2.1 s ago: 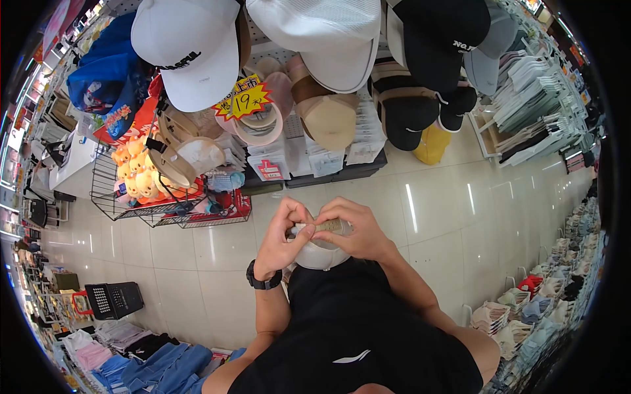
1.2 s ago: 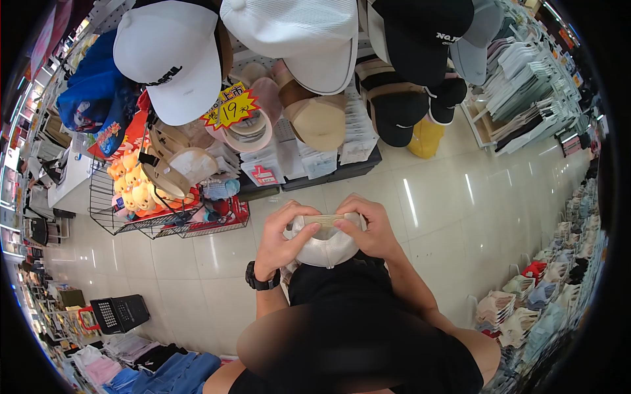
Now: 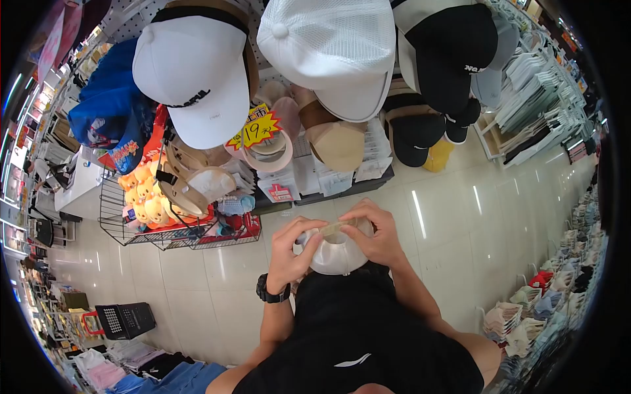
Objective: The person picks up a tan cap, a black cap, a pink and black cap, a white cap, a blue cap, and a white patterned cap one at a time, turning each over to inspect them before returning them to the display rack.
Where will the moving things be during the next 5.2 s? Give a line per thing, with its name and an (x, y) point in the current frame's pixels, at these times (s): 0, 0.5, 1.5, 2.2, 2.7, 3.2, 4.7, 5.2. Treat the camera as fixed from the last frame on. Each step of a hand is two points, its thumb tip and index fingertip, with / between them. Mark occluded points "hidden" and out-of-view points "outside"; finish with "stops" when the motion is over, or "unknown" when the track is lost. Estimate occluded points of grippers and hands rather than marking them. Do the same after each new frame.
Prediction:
white cap with beige snap strap: (336, 251) (330, 242) (337, 228) (329, 219) (321, 227) (325, 237) (387, 240) (412, 218)
left hand: (319, 236)/(322, 225) (323, 227)/(323, 217) (329, 203)/(322, 190) (324, 195)/(314, 187) (309, 201)/(294, 194) (309, 218)/(300, 209) (371, 220)/(373, 208) (404, 201)/(403, 190)
right hand: (343, 229)/(344, 220) (334, 230)/(336, 213) (339, 204)/(338, 195) (329, 205)/(331, 190) (330, 212)/(333, 204) (337, 214)/(336, 217) (391, 217)/(395, 205) (413, 201)/(415, 187)

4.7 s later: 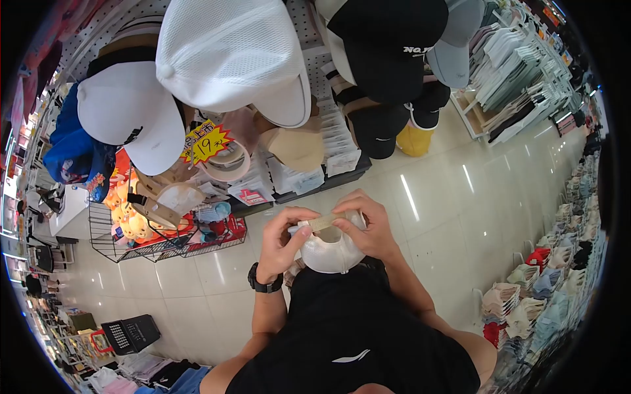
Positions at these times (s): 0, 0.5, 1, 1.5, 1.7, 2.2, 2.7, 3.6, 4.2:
white cap with beige snap strap: (331, 248) (357, 224) (376, 218) (383, 208) (376, 204) (375, 197) (378, 194) (391, 184) (406, 179)
left hand: (311, 230)/(313, 216) (347, 206)/(345, 195) (368, 196)/(363, 191) (367, 185)/(359, 174) (363, 185)/(353, 173) (356, 181)/(348, 176) (363, 181)/(363, 173) (375, 168)/(374, 161) (399, 162)/(397, 151)
right hand: (335, 224)/(338, 211) (357, 206)/(359, 190) (380, 183)/(374, 186) (379, 189)/(379, 175) (375, 192)/(375, 176) (381, 181)/(382, 174) (379, 177)/(381, 170) (389, 160)/(391, 151) (400, 161)/(397, 154)

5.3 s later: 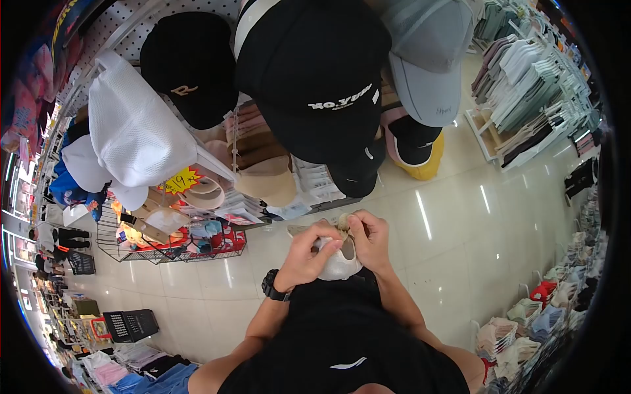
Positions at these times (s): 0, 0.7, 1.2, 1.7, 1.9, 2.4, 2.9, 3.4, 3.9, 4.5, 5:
white cap with beige snap strap: (338, 259) (321, 279) (310, 284) (308, 276) (308, 272) (305, 276) (310, 279) (313, 278) (316, 271) (321, 271) (325, 272)
left hand: (338, 244)/(334, 238) (318, 260)/(310, 250) (300, 260)/(297, 251) (301, 257)/(293, 248) (299, 252)/(291, 243) (294, 253)/(279, 249) (297, 255)/(287, 249) (300, 254)/(294, 246) (304, 256)/(302, 247) (314, 255)/(313, 249) (314, 254)/(315, 245)
right hand: (348, 221)/(344, 226) (333, 248)/(328, 243) (314, 265)/(311, 253) (310, 263)/(306, 249) (310, 259)/(309, 234) (315, 259)/(316, 250) (322, 254)/(324, 259) (327, 253)/(329, 258) (330, 252)/(331, 247) (325, 253)/(325, 250) (331, 251)/(333, 245)

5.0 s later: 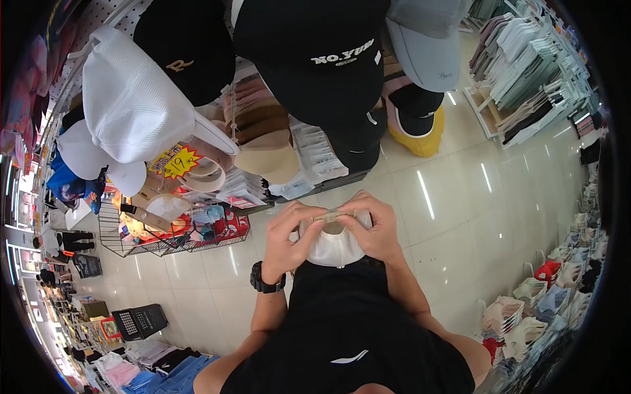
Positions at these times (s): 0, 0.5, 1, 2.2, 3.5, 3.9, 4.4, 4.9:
white cap with beige snap strap: (334, 243) (326, 239) (329, 241) (312, 243) (315, 220) (319, 218) (286, 222) (266, 245)
left hand: (321, 224)/(322, 214) (318, 222)/(317, 210) (310, 225)/(303, 213) (304, 219)/(292, 211) (303, 203)/(299, 195) (305, 201)/(303, 196) (388, 245)/(393, 234) (431, 295)/(421, 295)
right hand: (339, 221)/(341, 213) (330, 223)/(332, 205) (352, 194)/(343, 195) (309, 229)/(308, 214) (321, 201)/(321, 193) (321, 197)/(320, 192) (285, 209)/(286, 202) (268, 232)/(269, 226)

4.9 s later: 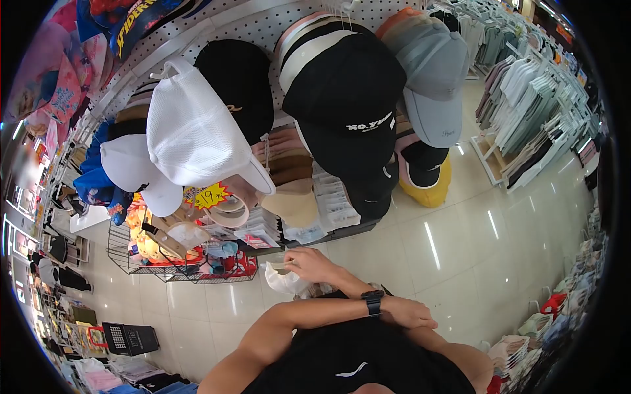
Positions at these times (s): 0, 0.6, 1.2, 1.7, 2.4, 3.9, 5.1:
white cap with beige snap strap: (285, 279) (287, 264) (290, 267) (294, 260) (295, 248) (349, 257) (342, 275)
left hand: (435, 324)/(425, 326) (441, 334)/(425, 339) (436, 331)/(419, 333) (440, 327)/(421, 329) (488, 326)/(479, 349) (345, 245)/(350, 233) (332, 261)/(331, 251)
right hand: (288, 267)/(289, 262) (286, 258)/(288, 253) (291, 253)/(291, 251) (304, 242)/(299, 242) (312, 230)/(306, 229) (348, 241)/(344, 239) (339, 262)/(340, 255)

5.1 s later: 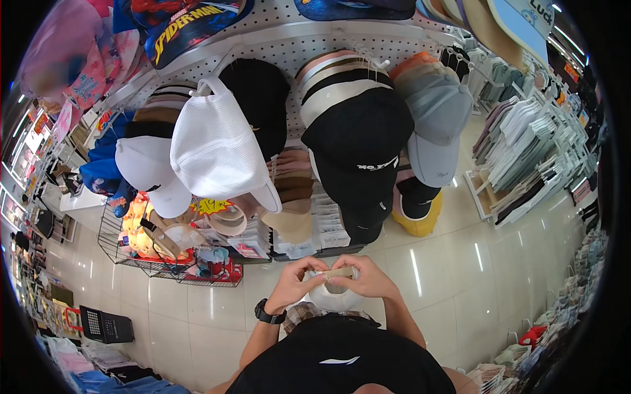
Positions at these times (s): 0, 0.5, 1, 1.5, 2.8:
white cap with beige snap strap: (333, 292) (324, 304) (325, 302) (313, 302) (315, 302)
left hand: (325, 278)/(325, 269) (327, 280)/(315, 277) (316, 277)/(313, 276) (301, 283)/(304, 276) (303, 286)/(304, 277)
right hand: (332, 280)/(333, 273) (322, 291)/(322, 281) (327, 275)/(325, 273) (313, 283)/(312, 277) (310, 287)/(311, 280)

